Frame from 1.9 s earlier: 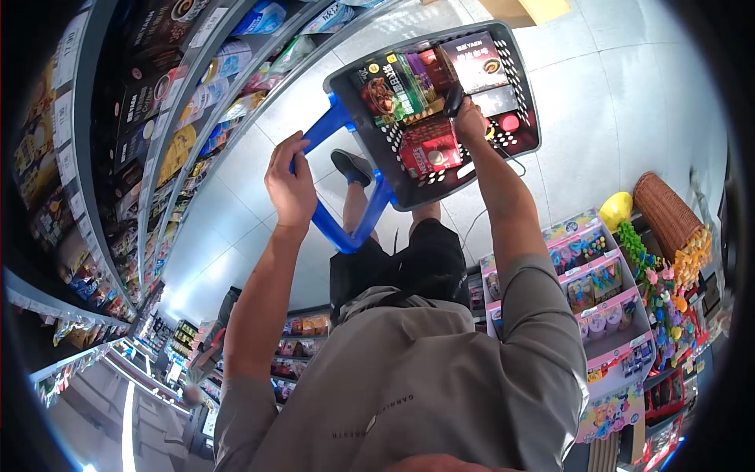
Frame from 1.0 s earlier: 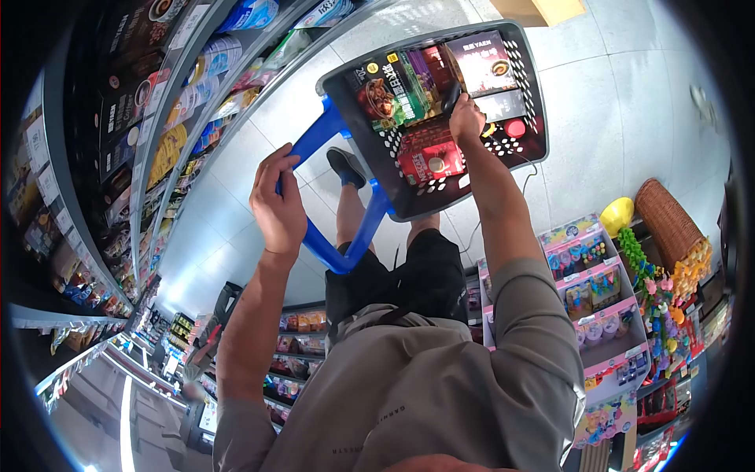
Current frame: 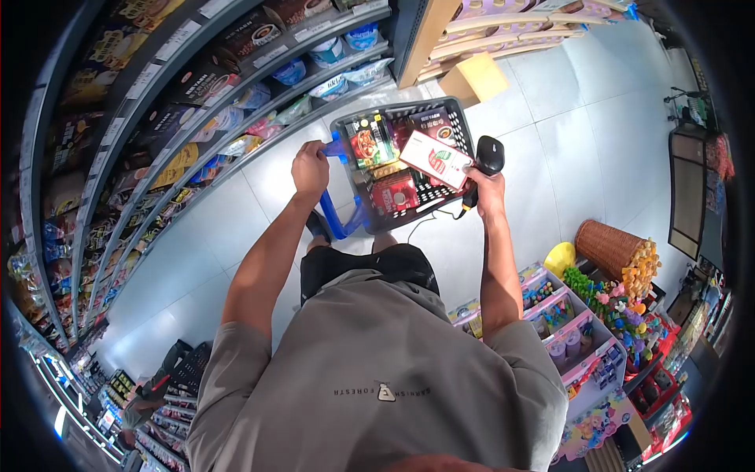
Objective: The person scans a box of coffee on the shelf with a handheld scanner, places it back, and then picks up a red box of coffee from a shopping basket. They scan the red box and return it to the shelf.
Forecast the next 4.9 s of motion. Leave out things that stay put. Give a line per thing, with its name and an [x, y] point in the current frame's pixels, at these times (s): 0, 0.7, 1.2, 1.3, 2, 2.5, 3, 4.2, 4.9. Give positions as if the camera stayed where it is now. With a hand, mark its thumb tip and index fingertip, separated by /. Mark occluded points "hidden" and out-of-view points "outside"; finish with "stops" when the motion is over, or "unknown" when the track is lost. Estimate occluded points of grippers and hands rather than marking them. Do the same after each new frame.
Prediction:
black handheld barcode scanner: [488, 157] [416, 192] [281, 238] [261, 245] [182, 295] [179, 295] [192, 297] [187, 299] [191, 291]
red and white Nescafe coffee box: [435, 159] [343, 203] [240, 255] [226, 254] [149, 269] [149, 269] [156, 269] [147, 283] [159, 269]
left hand: [319, 153]/[322, 146] [318, 224]/[280, 202] [234, 256]/[213, 248] [226, 262]/[210, 251] [156, 291]/[166, 279] [153, 289]/[163, 279] [162, 293]/[154, 265] [145, 315]/[154, 279] [157, 287]/[163, 265]
right hand: [466, 170]/[469, 167] [393, 216]/[394, 199] [265, 261]/[272, 239] [246, 262]/[255, 247] [176, 304]/[178, 287] [172, 301]/[177, 284] [182, 301]/[189, 284] [178, 308]/[180, 285] [180, 301]/[185, 280]

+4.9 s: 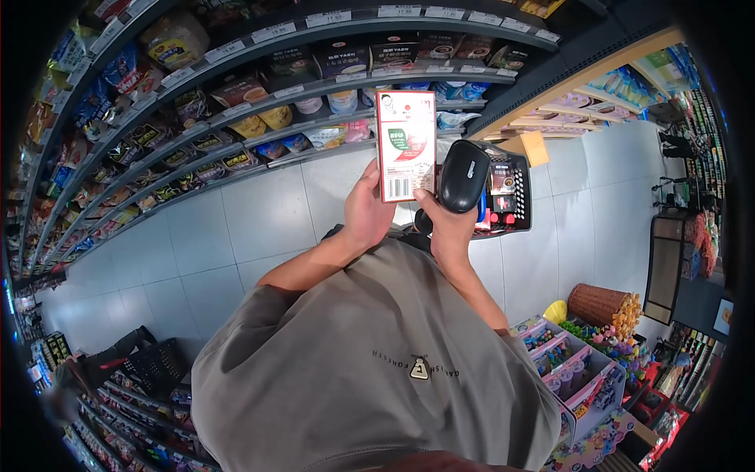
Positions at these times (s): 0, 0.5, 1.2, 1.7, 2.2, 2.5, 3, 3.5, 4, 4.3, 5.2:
black handheld barcode scanner: [462, 177] [469, 177] [414, 204] [414, 204] [474, 173] [465, 166] [458, 181] [431, 201] [429, 204] [423, 194] [414, 172]
red and white Nescafe coffee box: [406, 146] [403, 146] [379, 115] [385, 117] [385, 125] [396, 130] [389, 132] [373, 151] [376, 155] [364, 154] [343, 152]
left hand: [374, 167]/[401, 148] [386, 167]/[393, 151] [367, 139]/[368, 119] [372, 143]/[373, 123] [369, 147]/[378, 128] [380, 152]/[385, 133] [399, 168]/[375, 125] [383, 192]/[395, 140] [355, 187]/[402, 146] [350, 191]/[386, 158] [354, 186]/[343, 153]
right hand: [417, 190]/[434, 171] [426, 186]/[443, 170] [395, 237]/[402, 220] [396, 235]/[401, 216] [435, 185]/[455, 159] [428, 180]/[446, 162] [407, 192]/[429, 174] [386, 221]/[408, 186] [385, 220]/[406, 192] [384, 209]/[399, 192] [375, 188]/[387, 174]

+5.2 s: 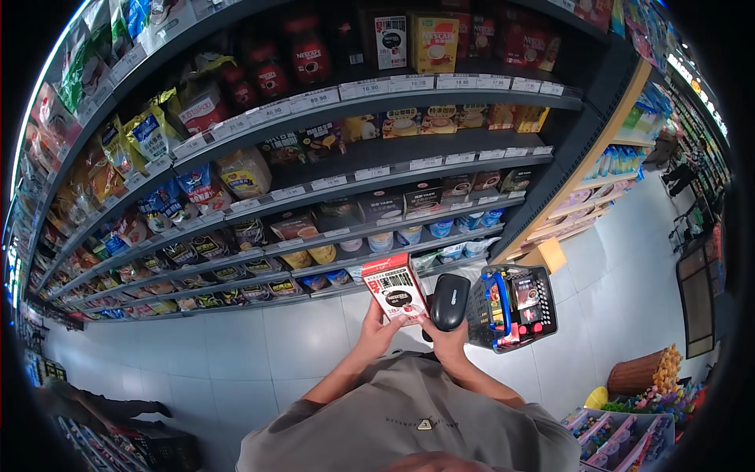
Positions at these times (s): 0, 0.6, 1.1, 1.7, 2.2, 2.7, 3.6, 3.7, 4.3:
black handheld barcode scanner: [449, 302] [451, 259] [475, 216] [497, 203] [501, 201] [497, 196] stops
red and white Nescafe coffee box: [395, 290] [396, 255] [425, 214] [444, 181] [383, 53] [376, 35] [381, 48] stops
left hand: [404, 316]/[394, 291] [401, 277]/[395, 261] [430, 238]/[422, 219] [443, 197]/[440, 183] [389, 78]/[383, 64] [375, 53]/[367, 41] [376, 64]/[367, 59] [375, 66]/[365, 60] [384, 63]/[377, 58]
right hand: [420, 317]/[429, 306] [425, 277]/[435, 271] [454, 231]/[461, 225] [478, 216]/[484, 205] [481, 214]/[485, 203] [478, 209]/[481, 197] stops

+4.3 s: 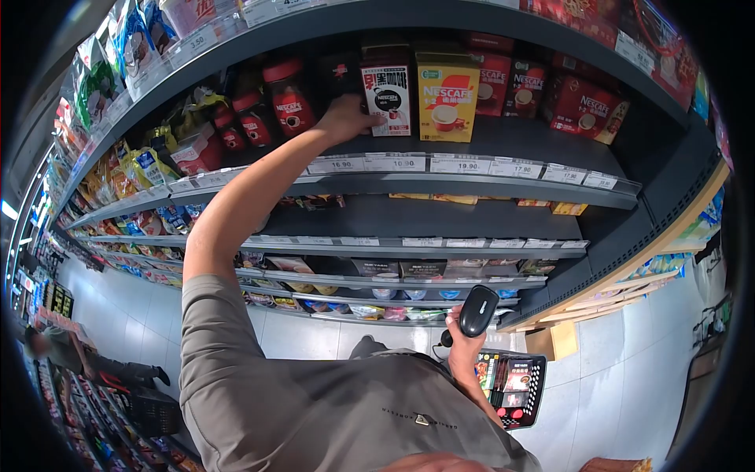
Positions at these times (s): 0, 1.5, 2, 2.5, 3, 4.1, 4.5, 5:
black handheld barcode scanner: [477, 312] [474, 308] [473, 308] [473, 308] [474, 308] [463, 319] [459, 339] [424, 383]
left hand: [381, 120]/[377, 111] [395, 120]/[399, 106] [397, 122]/[401, 105] [396, 123]/[401, 106] [392, 120]/[397, 102] [379, 339]/[383, 334] [314, 369]/[312, 372] [340, 367]/[339, 368]
right hand: [449, 318]/[458, 309] [449, 316]/[456, 306] [448, 315]/[455, 306] [447, 315]/[454, 306] [448, 317]/[455, 309] [440, 329]/[446, 321] [433, 345]/[439, 339] [398, 382]/[409, 385]

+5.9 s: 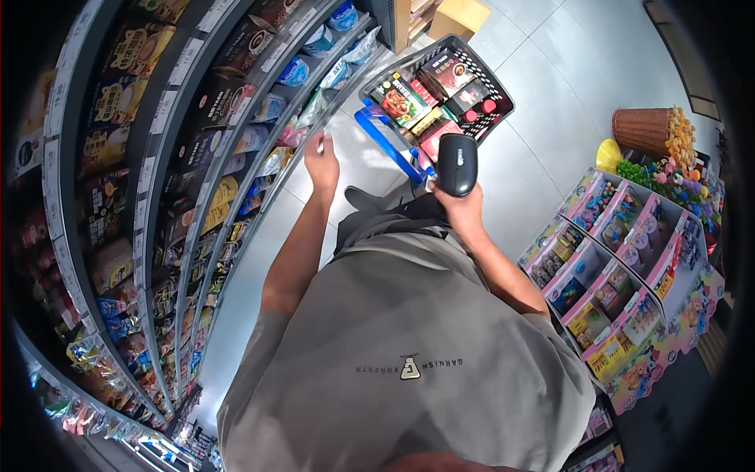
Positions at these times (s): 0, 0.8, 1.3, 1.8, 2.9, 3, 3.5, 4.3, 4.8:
black handheld barcode scanner: [457, 165] [496, 133] [494, 154] [490, 203] [486, 208] [486, 206] [491, 201] [549, 119] [508, 127]
yellow Nescafe coffee box: [432, 84] [432, 84] [432, 84] [432, 84] [431, 89] [432, 88] [438, 81] [487, 140] [457, 167]
left hand: [328, 138]/[325, 134] [361, 121]/[364, 111] [404, 109]/[404, 103] [445, 122]/[440, 118] [443, 112]/[440, 111] [447, 113]/[441, 112] [448, 104]/[446, 105] [501, 109]/[500, 114] [472, 132]/[479, 136]
right hand: [431, 185]/[441, 180] [481, 143]/[486, 143] [477, 161]/[483, 164] [474, 204]/[481, 206] [474, 209]/[482, 211] [474, 206]/[482, 209] [480, 205]/[487, 205] [533, 126]/[533, 114] [496, 150]/[488, 127]

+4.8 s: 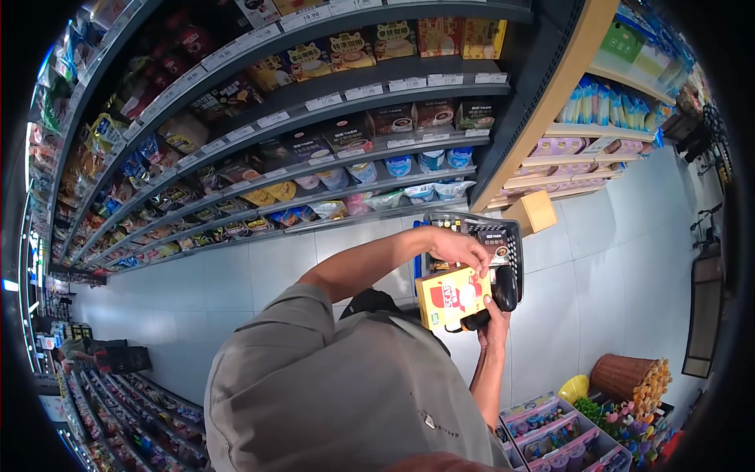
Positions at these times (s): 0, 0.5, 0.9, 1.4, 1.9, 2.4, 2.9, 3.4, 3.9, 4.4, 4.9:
black handheld barcode scanner: [504, 289] [480, 292] [399, 311] [367, 331] [345, 347] [333, 355] [319, 363] [343, 338] [380, 270] [424, 236] [425, 213]
yellow Nescafe coffee box: [453, 296] [445, 247] [375, 258] [329, 281] [317, 294] [315, 300] [303, 309] [305, 298] [335, 251] [373, 219] [373, 191]
left hand: [479, 273]/[482, 280] [369, 242]/[421, 249] [344, 279]/[349, 257] [293, 290]/[304, 268] [281, 304]/[291, 283] [288, 312]/[290, 285] [287, 339]/[296, 292] [280, 324]/[319, 300] [302, 278]/[328, 250] [345, 244]/[346, 212] [351, 213]/[356, 189]
right hand: [486, 297]/[491, 283] [467, 280]/[469, 271] [374, 304]/[390, 290] [342, 327]/[358, 310] [316, 339]/[338, 326] [299, 347]/[327, 334] [285, 357]/[310, 337] [312, 334]/[333, 318] [351, 281]/[372, 261] [389, 243]/[406, 225] [381, 220]/[409, 200]

